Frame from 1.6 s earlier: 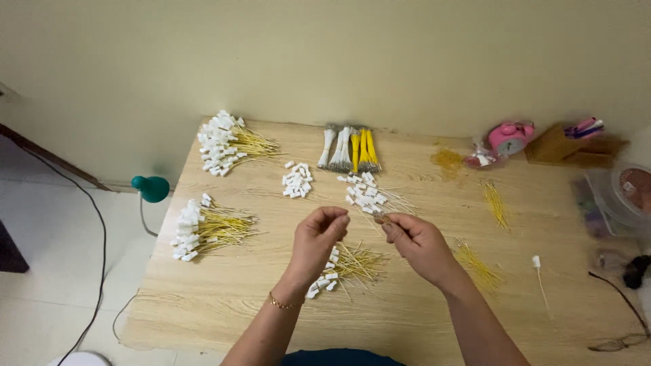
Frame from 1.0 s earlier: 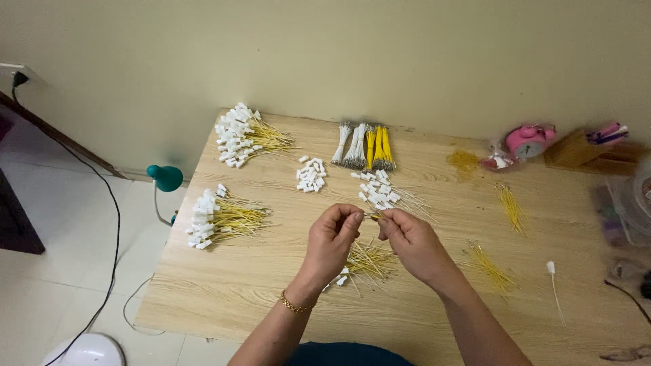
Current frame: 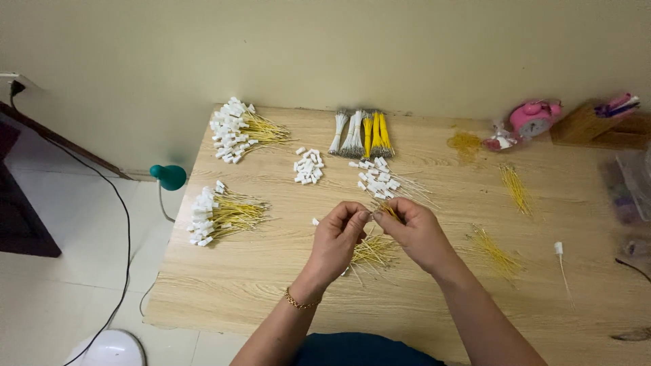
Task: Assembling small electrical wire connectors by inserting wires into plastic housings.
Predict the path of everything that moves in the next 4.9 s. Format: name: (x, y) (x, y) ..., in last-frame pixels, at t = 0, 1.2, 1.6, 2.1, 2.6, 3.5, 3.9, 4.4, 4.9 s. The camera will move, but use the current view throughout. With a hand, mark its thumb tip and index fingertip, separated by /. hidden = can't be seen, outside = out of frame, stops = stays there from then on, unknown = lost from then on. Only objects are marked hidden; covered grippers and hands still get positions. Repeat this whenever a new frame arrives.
small bunch of yellow wires: (389, 210) (394, 218) (390, 216) (400, 211) (410, 220) (432, 222) (421, 214) (411, 197) (404, 211)
white connector with wire: (315, 222) (367, 218) (368, 218) (353, 222) hidden hidden hidden hidden hidden
white connector with wire: hidden hidden hidden hidden hidden hidden (358, 196) (386, 193) (379, 214)
left hand: (364, 213)/(366, 216) (355, 208)/(363, 211) (357, 209)/(363, 212) (353, 221)/(353, 221) (362, 210)/(362, 196) (353, 210)/(348, 206) (355, 199)/(354, 194) (383, 198)/(386, 190) (372, 213)/(375, 212)
right hand: (377, 219)/(376, 216) (381, 229)/(380, 218) (378, 225)/(383, 219) (398, 210)/(391, 208) (412, 200)/(406, 198) (425, 207)/(428, 208) (414, 198)/(410, 206) (397, 206)/(399, 205) (385, 217)/(385, 213)

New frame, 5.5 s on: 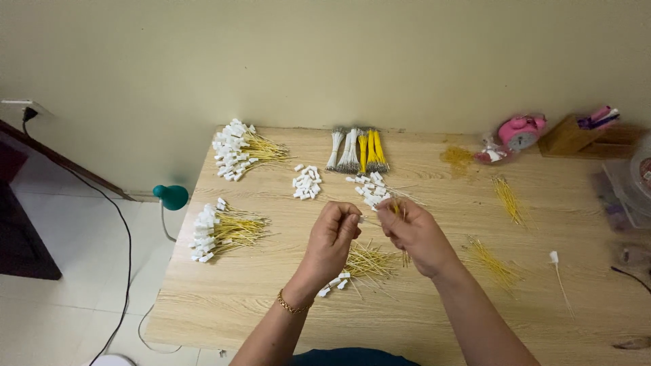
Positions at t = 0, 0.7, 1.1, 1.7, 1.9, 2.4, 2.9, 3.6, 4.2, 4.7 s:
small bunch of yellow wires: (399, 219) (392, 219) (389, 221) (383, 224) (379, 228) (432, 226) (428, 218) (403, 201) (387, 217) (382, 217)
white connector with wire: (361, 218) (360, 217) (362, 220) (363, 225) (362, 228) (339, 230) hidden hidden hidden hidden
white connector with wire: hidden hidden hidden hidden hidden hidden (373, 209) (367, 203) (357, 217) (358, 218)
left hand: (355, 215)/(359, 218) (345, 211)/(356, 210) (351, 214)/(358, 214) (356, 221)/(360, 219) (356, 225)/(358, 225) (342, 243)/(341, 241) (368, 214)/(370, 208) (369, 210)/(364, 198) (351, 218)/(349, 209) (349, 217)/(351, 210)
right hand: (381, 210)/(381, 209) (378, 227)/(378, 219) (379, 229)/(374, 222) (372, 232)/(374, 229) (371, 235)/(373, 236) (430, 210)/(425, 211) (418, 216)/(416, 213) (393, 204)/(394, 200) (384, 222)/(380, 214) (380, 223)/(376, 216)

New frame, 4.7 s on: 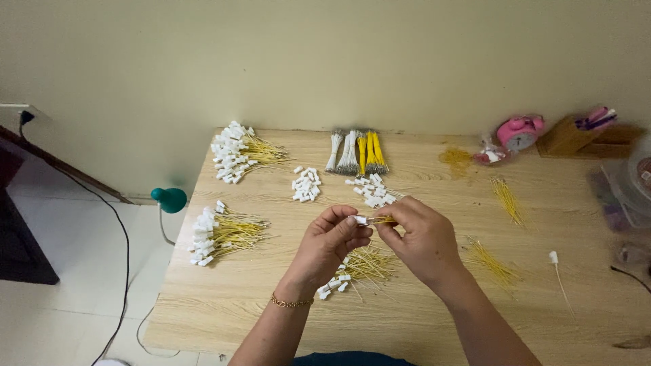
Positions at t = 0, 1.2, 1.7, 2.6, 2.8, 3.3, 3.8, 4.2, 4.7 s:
small bunch of yellow wires: (384, 220) (387, 223) (411, 214) (387, 209) (393, 215) (389, 226) (383, 228) (377, 230) (373, 224)
white connector with wire: (360, 220) (342, 228) hidden hidden hidden hidden hidden hidden hidden
white connector with wire: hidden (364, 184) (358, 190) (355, 208) (355, 217) (363, 226) (359, 225) (359, 229) (349, 236)
left hand: (351, 219)/(353, 212) (347, 239)/(347, 235) (353, 201)/(355, 195) (352, 210)/(353, 198) (349, 219)/(352, 208) (350, 221)/(358, 216) (348, 219)/(354, 217) (351, 224)/(356, 222) (348, 234)/(348, 233)
right hand: (383, 226)/(378, 218) (385, 228)/(378, 228) (405, 218)/(406, 221) (383, 215)/(377, 208) (388, 223)/(381, 217) (384, 233)/(382, 230) (376, 237)/(376, 230) (375, 237)/(374, 229) (375, 229)/(370, 231)

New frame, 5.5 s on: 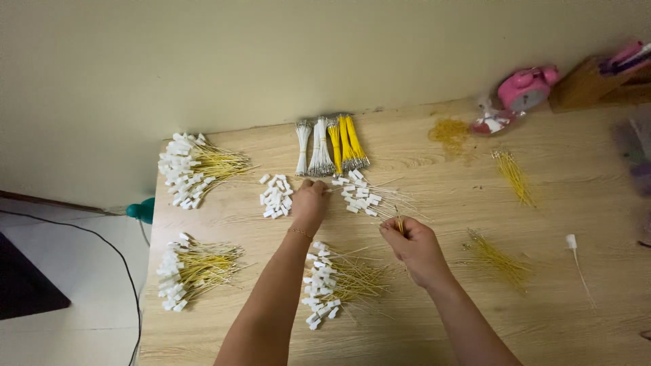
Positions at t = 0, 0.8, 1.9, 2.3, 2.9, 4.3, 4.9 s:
small bunch of yellow wires: (400, 225) (348, 292) (358, 283) (394, 240) (422, 237) (359, 326) (358, 302)
white connector with wire: (328, 186) (301, 298) (318, 310) (321, 263) hidden hidden hidden
white connector with wire: hidden hidden hidden hidden (338, 182) (320, 291) (322, 291)
left hand: (329, 196)/(324, 191) (325, 277)/(317, 255) (337, 283)/(333, 266) (333, 261)/(331, 251) (340, 188)/(335, 182) (306, 297)/(314, 276) (306, 293)/(314, 276)
right hand: (382, 231)/(382, 230) (340, 296)/(335, 289) (345, 292)/(341, 285) (394, 242)/(385, 243) (408, 241)/(407, 241) (345, 333)/(343, 330) (347, 315)/(347, 307)

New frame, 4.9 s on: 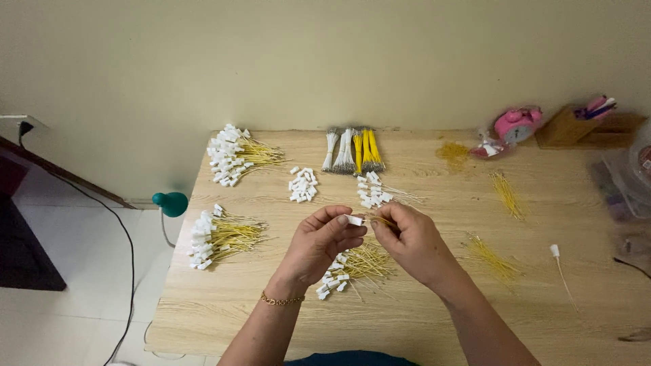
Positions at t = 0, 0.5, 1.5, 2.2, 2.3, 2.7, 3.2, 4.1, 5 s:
small bunch of yellow wires: (384, 220) (375, 227) (395, 233) (380, 221) (377, 224) (384, 227) (373, 228) stops
white connector with wire: hidden hidden (358, 206) (312, 236) (310, 239) (307, 243) (353, 229) stops
left hand: (343, 218)/(348, 210) (350, 226)/(350, 221) (354, 214)/(355, 209) (366, 221)/(367, 216) (365, 224)/(365, 222) (360, 225)/(361, 228) (344, 215)/(354, 224) (351, 217)/(354, 223) (349, 220)/(353, 226)
right hand: (375, 228)/(374, 225) (368, 230)/(369, 227) (391, 237)/(390, 235) (375, 227)/(374, 223) (374, 231)/(372, 227) (372, 235)/(371, 227) (373, 236)/(369, 232) (370, 232)/(370, 230) (366, 232)/(366, 230)

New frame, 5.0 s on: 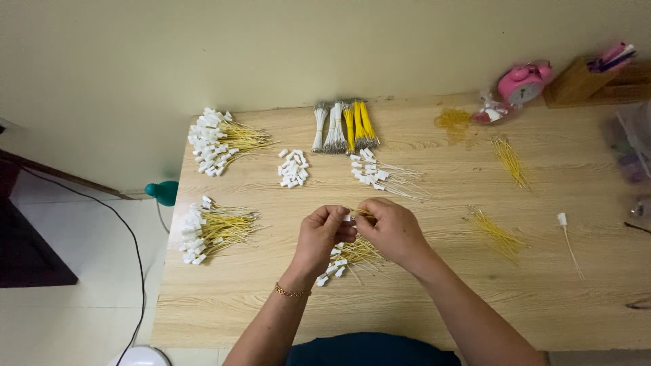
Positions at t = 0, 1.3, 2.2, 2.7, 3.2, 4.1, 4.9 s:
small bunch of yellow wires: (364, 213) (373, 218) (361, 218) (391, 209) (416, 201) (360, 205) (367, 217)
white connector with wire: hidden hidden hidden hidden (367, 184) (344, 210) (339, 216)
left hand: (340, 208)/(346, 214) (330, 206)/(340, 211) (342, 213)/(347, 217) (342, 210)/(340, 211) (363, 188)/(364, 182) (343, 211)/(345, 209) (328, 218)/(338, 205)
right hand: (358, 222)/(358, 219) (363, 223)/(362, 222) (358, 223)/(361, 224) (406, 201)/(399, 184) (412, 206)/(412, 205) (360, 210)/(357, 209) (364, 224)/(361, 220)

